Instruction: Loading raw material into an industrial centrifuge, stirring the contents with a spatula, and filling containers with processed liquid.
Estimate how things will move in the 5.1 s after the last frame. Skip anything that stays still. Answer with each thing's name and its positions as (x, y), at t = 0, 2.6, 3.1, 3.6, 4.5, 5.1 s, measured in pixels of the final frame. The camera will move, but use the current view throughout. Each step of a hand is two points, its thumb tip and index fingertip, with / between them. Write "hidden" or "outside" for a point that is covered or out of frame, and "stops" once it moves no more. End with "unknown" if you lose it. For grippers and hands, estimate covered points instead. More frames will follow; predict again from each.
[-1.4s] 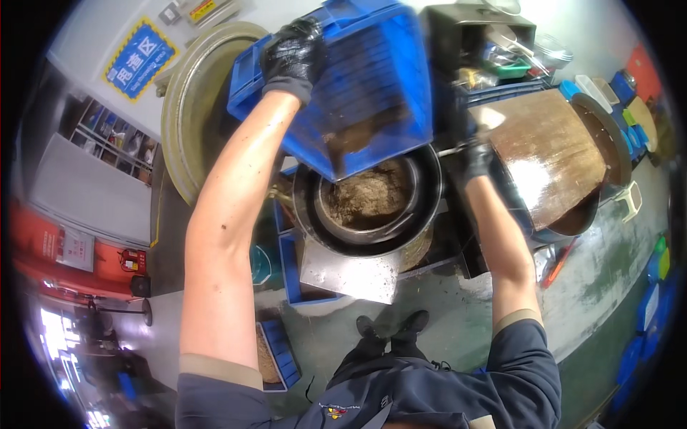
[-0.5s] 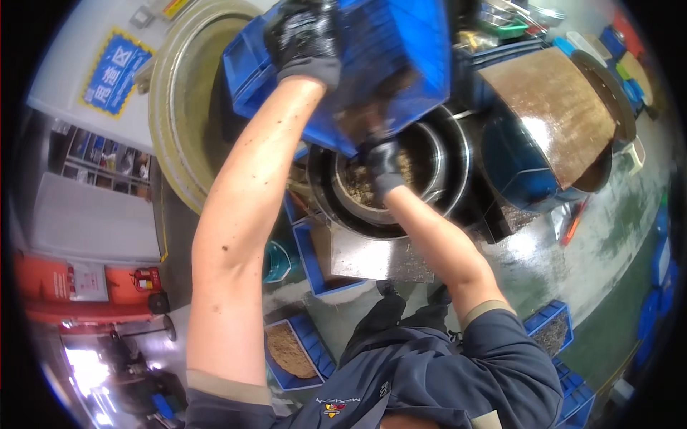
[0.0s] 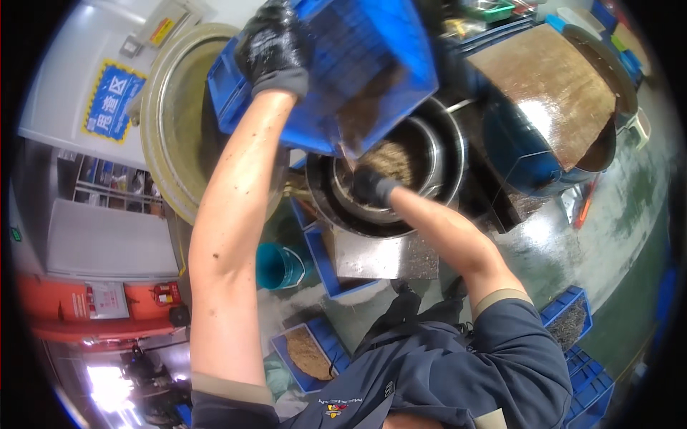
blue plastic crate: (335, 70) (348, 51) (326, 58) (321, 56) (310, 68) (308, 68)
left hand: (294, 22)/(282, 19) (311, 61)/(289, 61) (349, 60)/(338, 57) (331, 51)/(322, 49) (295, 12)/(290, 15) (304, 17)/(296, 19)
right hand: (347, 159)/(344, 146) (384, 84)/(383, 78) (381, 95)/(384, 94) (383, 66)/(382, 62) (330, 94)/(322, 89) (326, 124)/(323, 121)

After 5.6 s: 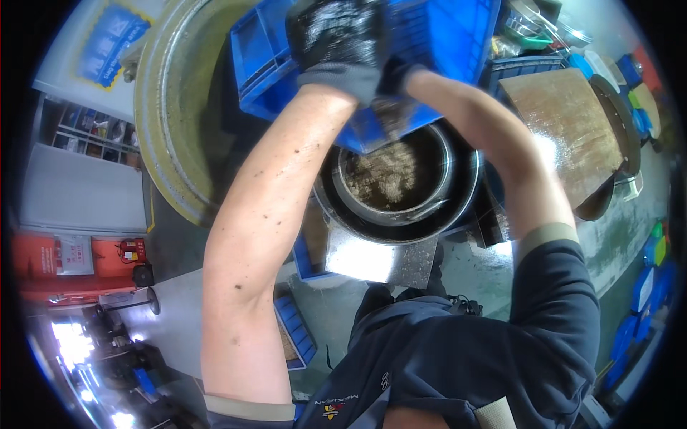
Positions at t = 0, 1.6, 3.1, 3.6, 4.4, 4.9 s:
blue plastic crate: (370, 56) (409, 54) (359, 71) (371, 74) (351, 78) (354, 75)
metal spatula with wooden handle: hidden hidden (414, 99) (412, 118) hidden hidden
left hand: outside (417, 8)/(410, 6) (366, 42)/(360, 39) (391, 52)/(386, 47) (379, 59)/(373, 53) (377, 64)/(371, 58)
right hand: (360, 90)/(361, 85) (408, 24)/(412, 11) (413, 99)/(411, 90) (417, 98)/(418, 103) (389, 89)/(396, 89) (363, 70)/(364, 61)

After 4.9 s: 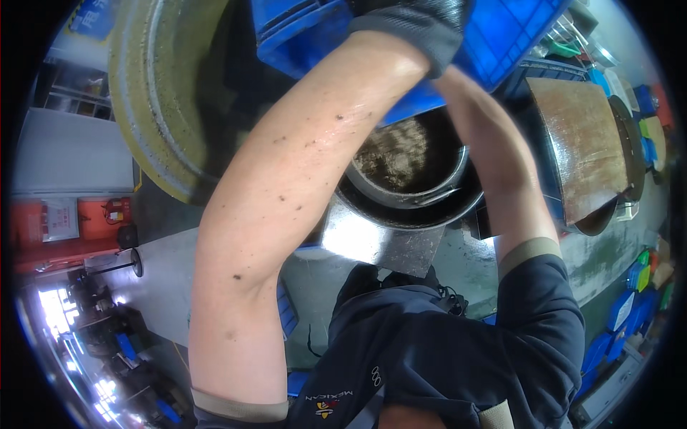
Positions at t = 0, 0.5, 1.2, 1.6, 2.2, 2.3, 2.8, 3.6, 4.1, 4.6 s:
blue plastic crate: (406, 38) (423, 32) (433, 33) (420, 29) (443, 31) (461, 28) (448, 34) (429, 31) (445, 23) (464, 24)
metal spatula with wooden handle: hidden hidden hidden hidden hidden hidden hidden (451, 85) (503, 119) hidden
left hand: (437, 32)/(430, 24) (454, 24)/(448, 15) (476, 22)/(470, 11) (452, 3)/outside outside outside outside outside outside outside
right hand: (399, 37)/(400, 29) (386, 49)/(384, 36) (379, 50)/(373, 44) (373, 109)/(368, 99) (382, 71)/(384, 68) (383, 71)/(383, 64) (453, 60)/(455, 56) (467, 61)/(469, 62) (509, 123)/(508, 116) (506, 85)/(495, 78)

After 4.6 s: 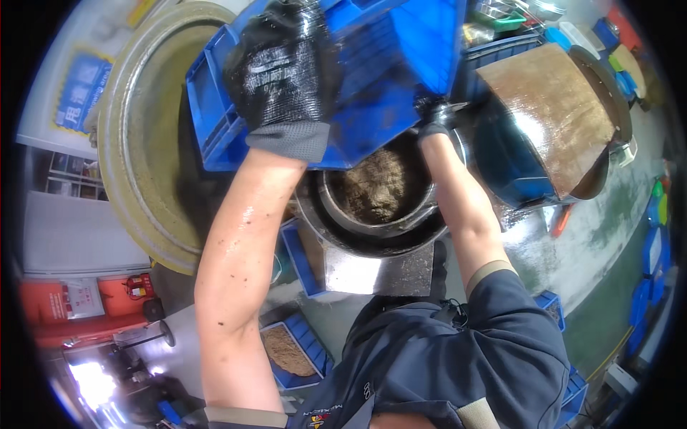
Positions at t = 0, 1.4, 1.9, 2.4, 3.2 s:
blue plastic crate: (338, 75) (310, 87) hidden hidden hidden
left hand: (334, 30)/(321, 6) (322, 39)/(308, 37) unknown
right hand: (447, 87)/(435, 84) (332, 98)/(326, 92) (399, 100)/(394, 90) (397, 63)/(399, 59) (345, 113)/(344, 97)

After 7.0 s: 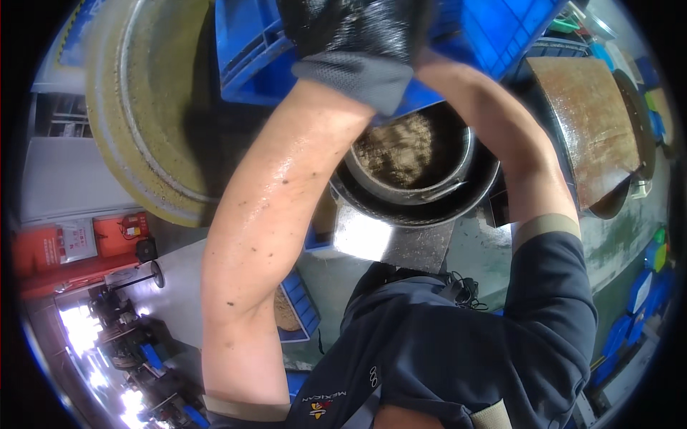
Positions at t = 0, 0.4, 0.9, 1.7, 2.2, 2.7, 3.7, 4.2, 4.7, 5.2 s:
blue plastic crate: hidden (392, 40) (414, 34) (445, 32) (452, 32) (423, 209) (445, 229) (458, 266) outside (504, 413)
metal spatula with wooden handle: hidden hidden (452, 167) (528, 211) (528, 218) hidden hidden hidden hidden hidden
right hand: (366, 69)/(369, 61) (401, 111)/(393, 108) (451, 177)/(446, 171) (546, 202)/(544, 206) (544, 196)/(538, 195) (501, 255)/(519, 211) (512, 227)/(507, 195) (492, 300)/(496, 281) outside unknown

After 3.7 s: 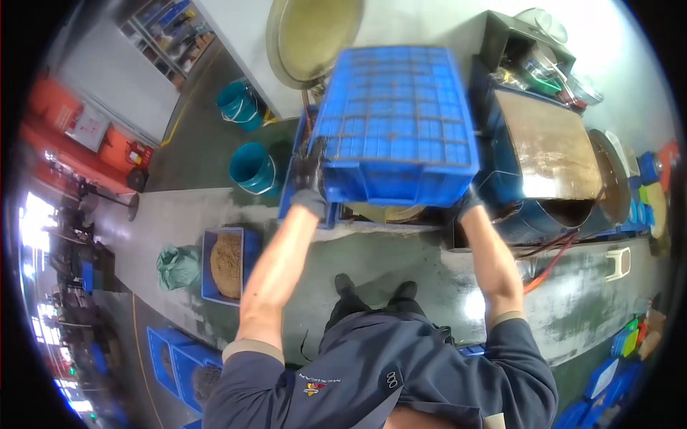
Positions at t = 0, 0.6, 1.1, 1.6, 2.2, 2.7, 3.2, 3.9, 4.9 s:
blue plastic crate: (395, 127) (403, 168) (380, 332) (443, 325) (382, 135) (467, 221) (499, 402) outside outside
left hand: (317, 140)/(319, 132) (318, 189)/(325, 183) (343, 252)/(348, 219) (350, 287)/(353, 277) (301, 154)/(322, 152) (376, 203)/(398, 207) (463, 273)/(463, 275) (490, 405)/(490, 404) outside
right hand: (450, 153)/(449, 136) (434, 247)/(440, 227) (453, 385)/(484, 395) (601, 399)/(615, 379) (437, 219)/(441, 206) (457, 321)/(464, 306) (453, 426)/(454, 427) outside (304, 396)/(303, 392)

